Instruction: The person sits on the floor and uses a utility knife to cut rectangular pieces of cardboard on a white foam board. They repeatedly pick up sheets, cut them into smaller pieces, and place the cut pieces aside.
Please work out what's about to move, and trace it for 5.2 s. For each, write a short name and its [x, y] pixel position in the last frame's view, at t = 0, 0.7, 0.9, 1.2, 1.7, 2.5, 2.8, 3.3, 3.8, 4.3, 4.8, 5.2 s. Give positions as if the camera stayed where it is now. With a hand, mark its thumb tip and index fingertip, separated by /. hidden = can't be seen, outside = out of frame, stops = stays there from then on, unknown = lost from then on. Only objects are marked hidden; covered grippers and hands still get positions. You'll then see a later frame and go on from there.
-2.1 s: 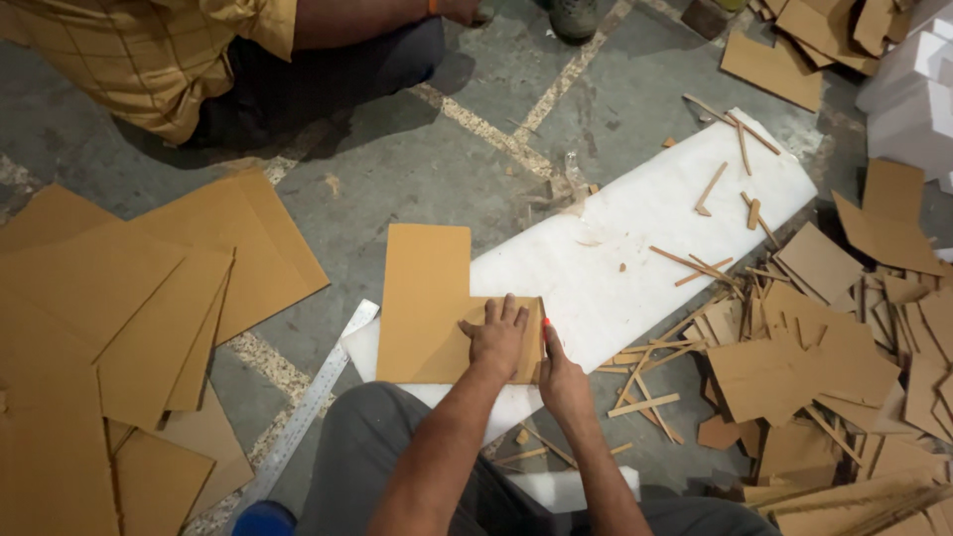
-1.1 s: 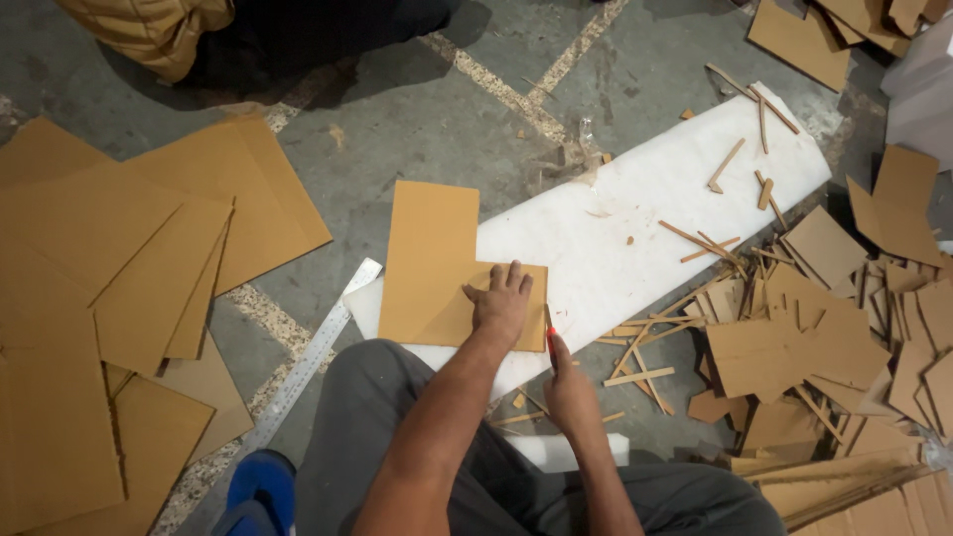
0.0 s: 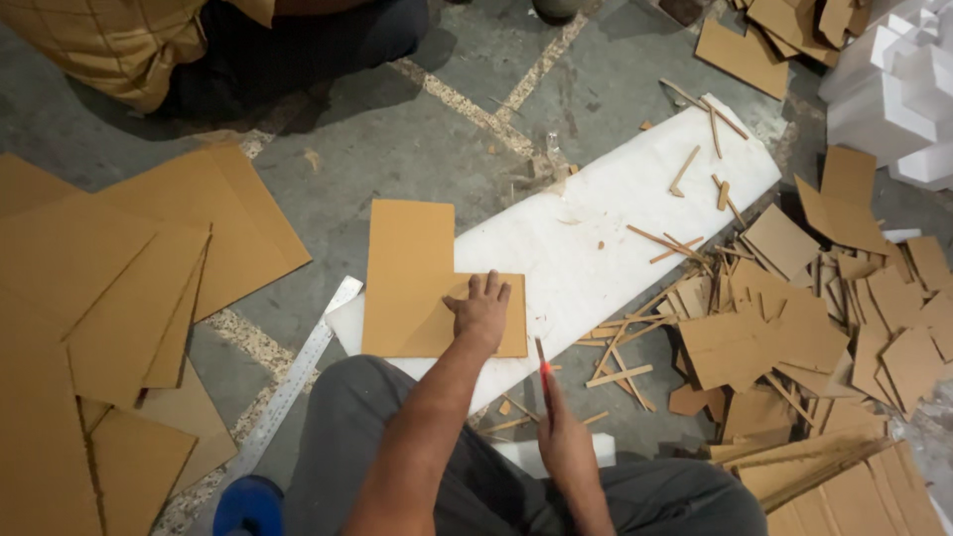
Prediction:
red utility knife: [546, 372] [530, 299] [527, 298] [530, 330] [532, 385] [530, 300] [528, 295] [530, 365] [548, 376] [531, 301] [533, 387] [584, 372]
left hand: [490, 342]/[504, 283] [495, 328]/[506, 285] [495, 322]/[506, 287] [495, 327]/[506, 286] [489, 347]/[506, 285] [492, 333]/[505, 283] [494, 329]/[506, 282] [491, 344]/[506, 284] [492, 350]/[507, 283] [494, 347]/[509, 284] [492, 346]/[507, 280] [501, 292]/[509, 276]
right hand: [546, 418]/[554, 373] [533, 338]/[533, 295] [530, 335]/[532, 292] [538, 376]/[535, 333] [537, 431]/[538, 385] [531, 342]/[535, 299] [532, 331]/[531, 290] [539, 402]/[533, 360] [550, 424]/[555, 373] [527, 340]/[534, 294] [537, 419]/[536, 379] [560, 396]/[583, 359]

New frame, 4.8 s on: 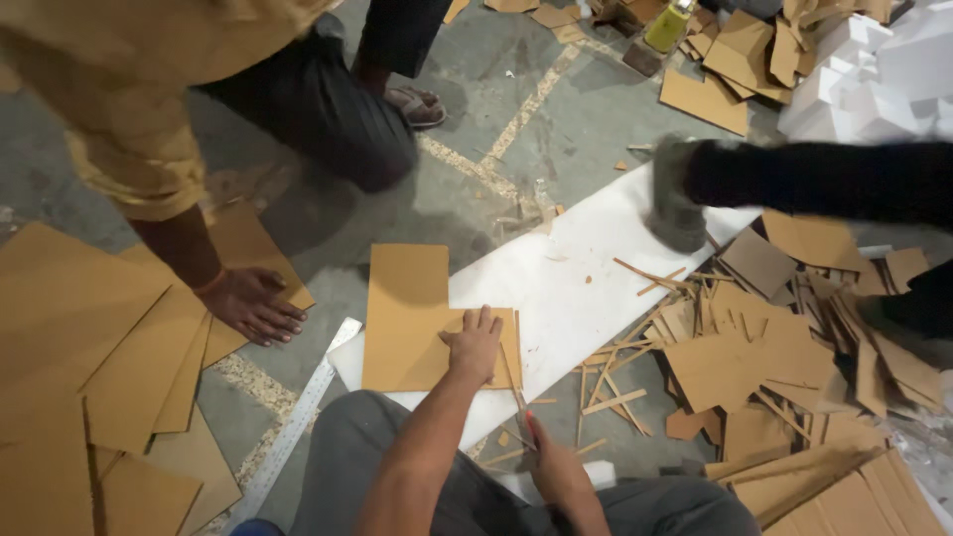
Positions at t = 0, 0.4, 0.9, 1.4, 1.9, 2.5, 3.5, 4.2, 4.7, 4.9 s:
L-shaped stack of brown cardboard: [424, 326] [428, 328] [425, 329] [381, 331] [380, 333] [417, 322] [427, 337] [383, 228] [381, 237] [387, 226]
red utility knife: [529, 420] [577, 402] [559, 408] stops
left hand: [487, 382]/[498, 316] [492, 328]/[499, 313] [483, 349]/[490, 313] [455, 325]/[451, 291] [461, 360]/[467, 309] [503, 385]/[514, 358] [369, 312]/[368, 310] [311, 219]/[315, 214] [323, 224]/[320, 222] [319, 201]/[313, 201]
right hand: [536, 453]/[532, 412] [556, 428]/[577, 389] [505, 414]/[526, 384] [510, 388]/[539, 358] [554, 359]/[555, 349] [513, 384]/[518, 362] [492, 382]/[495, 370] [474, 259]/[474, 252] [466, 261]/[467, 256] [459, 290]/[461, 285]

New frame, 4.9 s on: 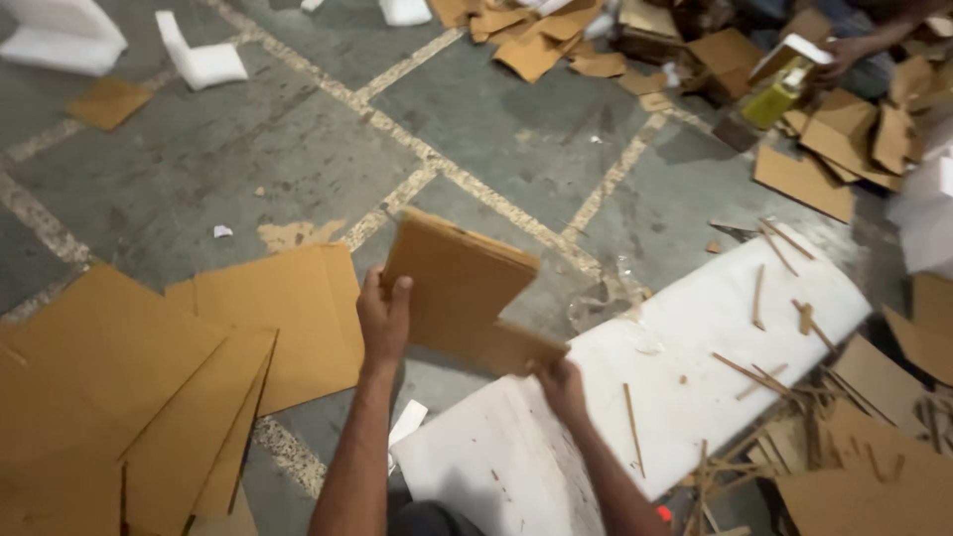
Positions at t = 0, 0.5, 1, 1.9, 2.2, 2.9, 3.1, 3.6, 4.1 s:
L-shaped stack of brown cardboard: [468, 298] [516, 420] [473, 433] [452, 441] [455, 444] [451, 452] [451, 446] stops
red utility knife: [664, 514] [664, 514] [664, 514] [664, 514] [664, 514] [664, 514] [633, 530] [659, 527] [551, 404]
left hand: [410, 278]/[401, 272] [557, 374]/[534, 352] [497, 399]/[479, 383] [470, 401]/[449, 387] [471, 399]/[464, 382] [521, 456]/[509, 394] [521, 456]/[509, 390] [524, 455]/[510, 388] [524, 447]/[512, 388]
right hand: [531, 368]/[531, 360] [571, 525]/[575, 512] [577, 504]/[584, 489] [511, 473]/[516, 439] [514, 467]/[513, 436] [581, 501]/[582, 485] [613, 517]/[646, 516] [622, 526]/[641, 514] [555, 441]/[551, 393]

